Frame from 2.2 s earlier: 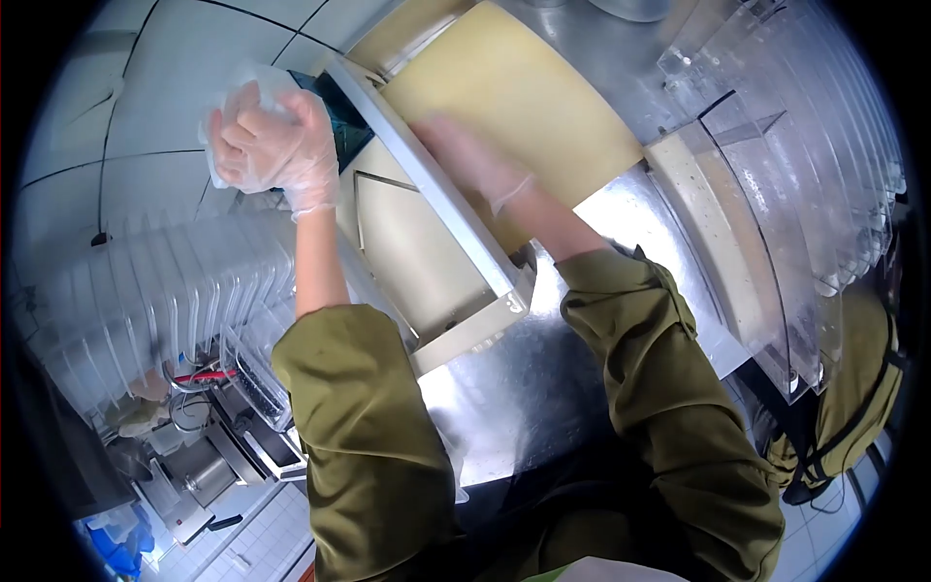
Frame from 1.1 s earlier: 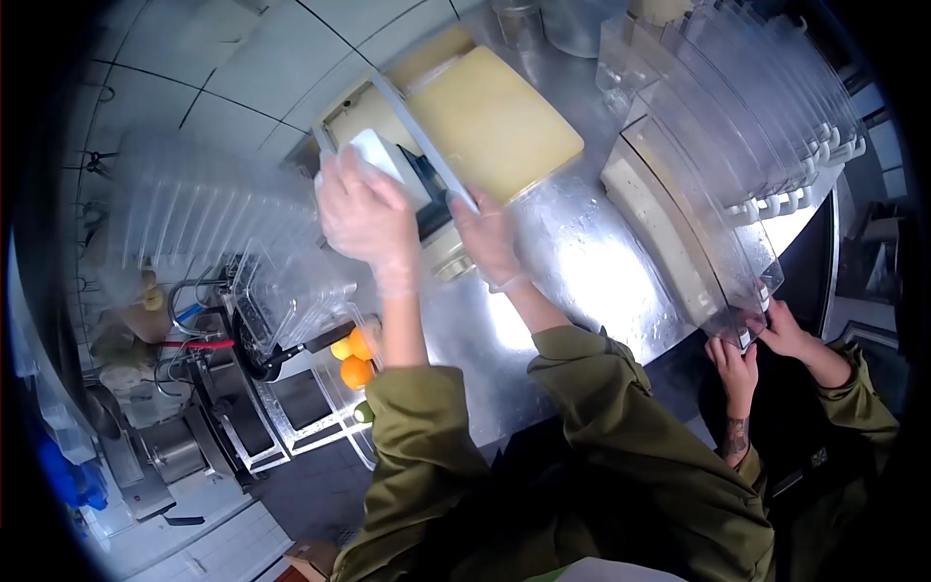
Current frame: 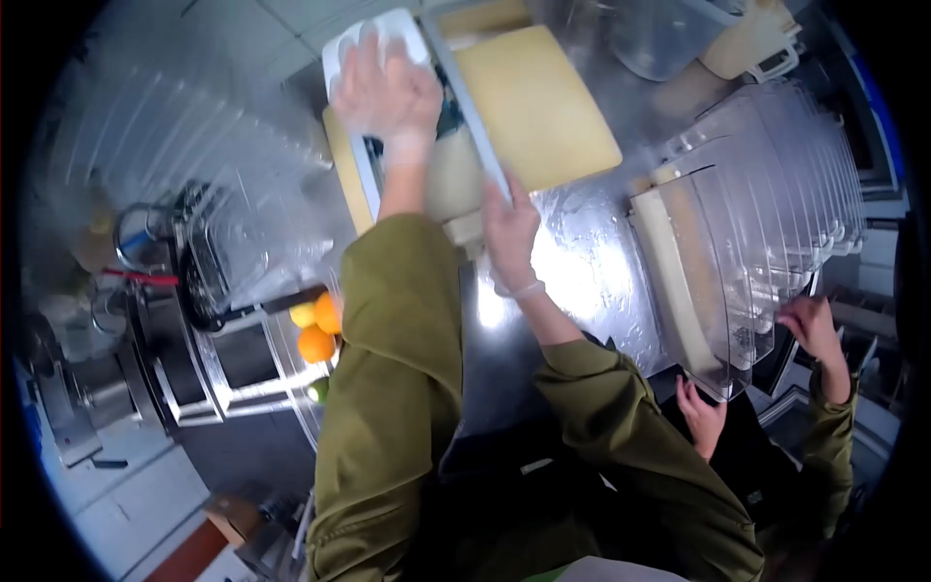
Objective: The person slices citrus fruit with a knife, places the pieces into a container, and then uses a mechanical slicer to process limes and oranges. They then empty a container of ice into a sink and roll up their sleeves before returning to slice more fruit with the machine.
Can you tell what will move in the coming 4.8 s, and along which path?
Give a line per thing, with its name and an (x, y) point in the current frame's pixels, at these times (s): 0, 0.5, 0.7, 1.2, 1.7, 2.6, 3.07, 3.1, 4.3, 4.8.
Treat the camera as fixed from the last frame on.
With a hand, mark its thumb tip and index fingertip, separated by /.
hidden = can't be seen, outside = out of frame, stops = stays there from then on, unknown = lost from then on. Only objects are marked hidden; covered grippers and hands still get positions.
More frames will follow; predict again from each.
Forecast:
white and teal slicer pusher: (390, 80) (386, 34) (386, 43) (418, 130) (390, 34) (416, 99) (393, 61) (388, 52) (395, 80) (387, 60)
left hand: (404, 62)/(402, 37) outside outside (431, 132)/(426, 102) outside (418, 98)/(409, 66) (390, 36)/(381, 20) (386, 30)/(377, 16) (410, 49)/(409, 34) (404, 39)/(398, 17)

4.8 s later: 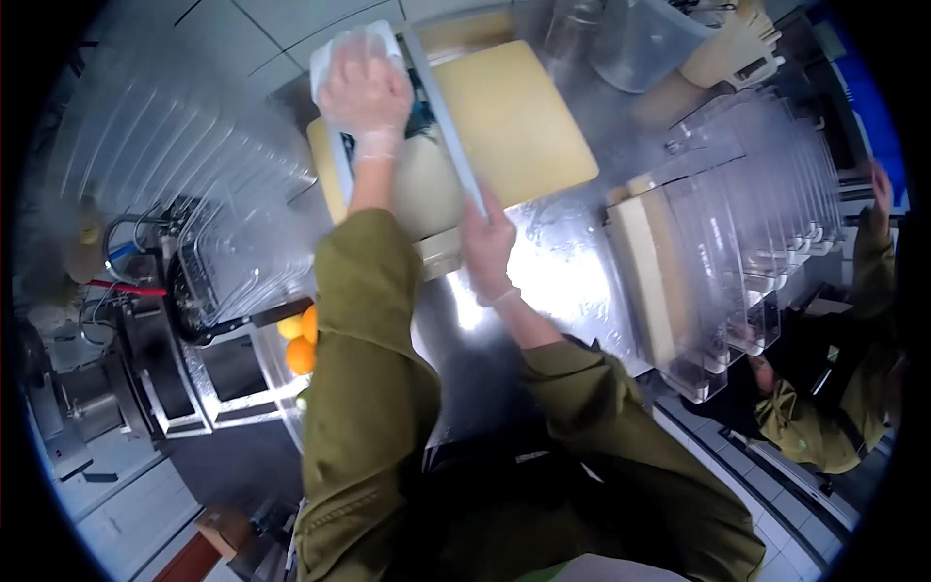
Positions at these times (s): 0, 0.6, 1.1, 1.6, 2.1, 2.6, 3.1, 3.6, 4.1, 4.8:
white and teal slicer pusher: (371, 81) (377, 84) (386, 128) (372, 83) (371, 61) (400, 186) (375, 108) (369, 56) (379, 109) (376, 92)
left hand: (387, 62)/(381, 40) (372, 42)/(353, 31) (392, 118)/(379, 92) (373, 56)/(366, 49) (365, 14)/(352, 3) (394, 165)/(386, 130) (378, 83)/(374, 49) (379, 32)/(370, 18) (378, 70)/(360, 55) (376, 73)/(367, 47)

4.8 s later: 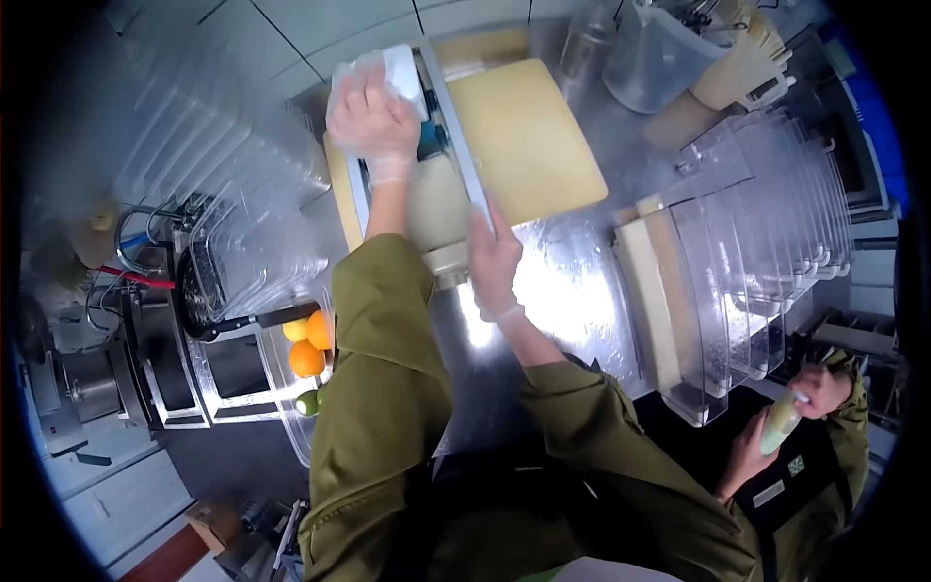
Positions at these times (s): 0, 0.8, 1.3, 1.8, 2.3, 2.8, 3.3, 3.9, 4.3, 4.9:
white and teal slicer pusher: (388, 105) (405, 142) (394, 114) (388, 123) (383, 70) (390, 116) (387, 120) (386, 82) (387, 90) (405, 150)
left hand: (389, 86)/(381, 60) (401, 118)/(390, 92) (385, 110)/(386, 85) (394, 94)/(387, 71) (379, 43)/(375, 28) (401, 85)/(386, 67) (409, 93)/(399, 78) (393, 36)/(374, 22) (413, 48)/(385, 39) (410, 118)/(405, 97)
right hand: (476, 211)/(488, 190) (475, 216)/(486, 201) (477, 225)/(480, 208) (482, 216)/(485, 201) (477, 224)/(485, 205) (477, 222)/(485, 205) (479, 207)/(485, 192) (475, 220)/(483, 201) (471, 222)/(483, 203) (471, 220)/(478, 208)

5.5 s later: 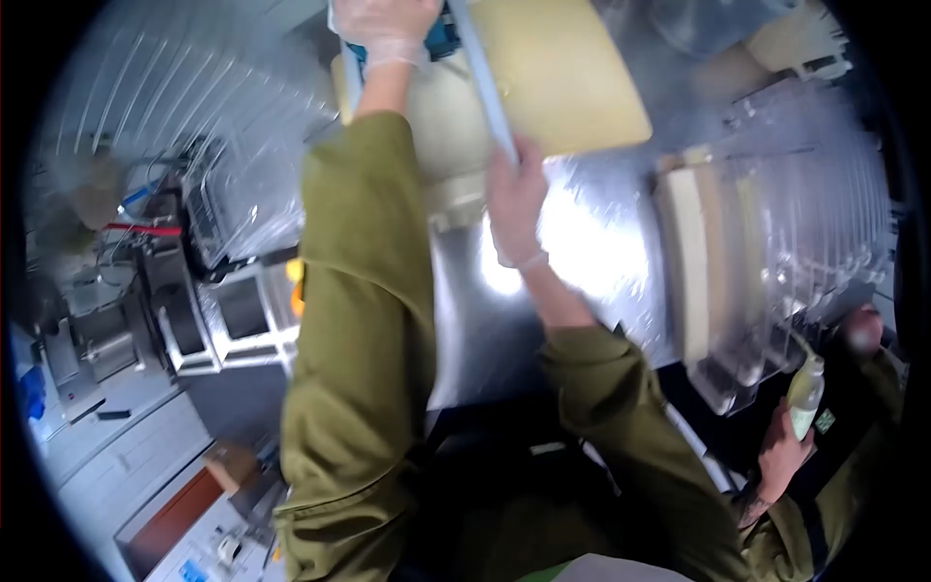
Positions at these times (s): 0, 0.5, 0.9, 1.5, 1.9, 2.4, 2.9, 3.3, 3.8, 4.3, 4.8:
white and teal slicer pusher: (396, 20) (400, 11) (404, 38) (403, 42) (409, 29) outside (423, 88) (411, 32) (393, 49) (388, 2) (402, 45)
left hand: outside outside (416, 8)/outside outside outside outside (417, 93)/(403, 48) (400, 17)/outside (400, 21)/(390, 0) outside (408, 10)/outside

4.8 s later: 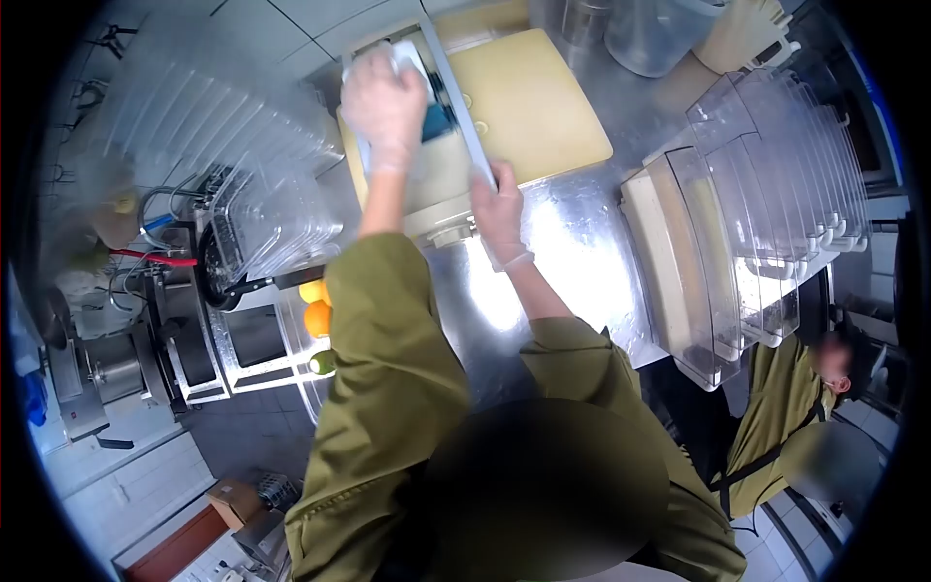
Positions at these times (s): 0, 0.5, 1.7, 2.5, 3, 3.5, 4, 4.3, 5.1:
white and teal slicer pusher: (399, 95) (398, 78) (398, 85) (401, 78) (396, 83) (400, 85) (389, 46) (399, 80) (397, 79)
left hand: (403, 66)/(389, 52) (403, 68)/(394, 47) (408, 19)/(393, 12) (394, 61)/(394, 38) (395, 59)/(390, 37) (405, 66)/(399, 45) (390, 19)/(374, 10) (399, 59)/(380, 45) (390, 56)/(385, 35)

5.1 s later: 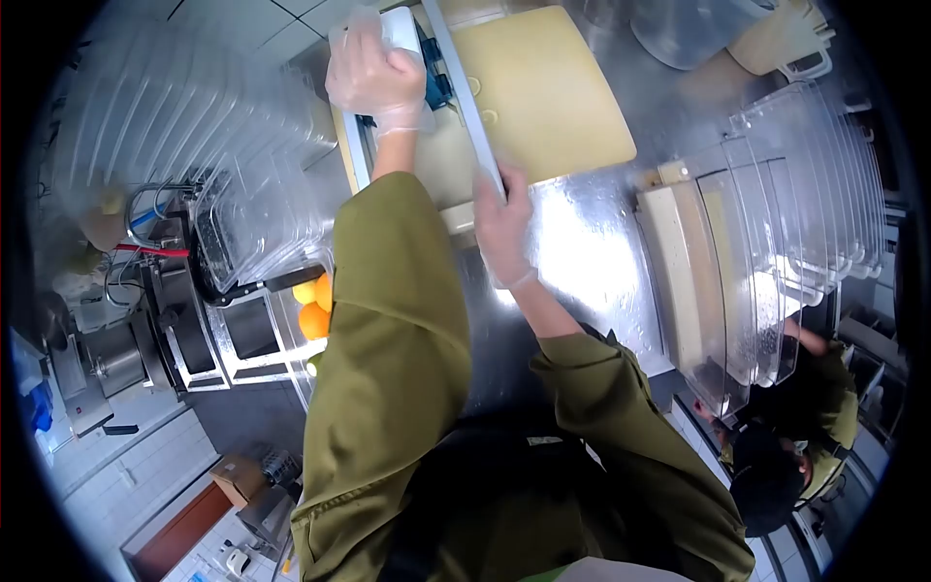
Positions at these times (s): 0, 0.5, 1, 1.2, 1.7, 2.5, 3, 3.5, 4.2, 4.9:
white and teal slicer pusher: (391, 64) (387, 36) (389, 57) (380, 24) (406, 123) (390, 56) (389, 42) (412, 106) (397, 67) (384, 25)
left hand: (382, 37)/(376, 12) (383, 17)/(367, 3) (389, 29)/(375, 9) (378, 2)/outside (411, 100)/(394, 74) (397, 25)/(375, 16) (397, 8)/(375, 1) (413, 76)/(390, 59) (402, 38)/(381, 26) outside

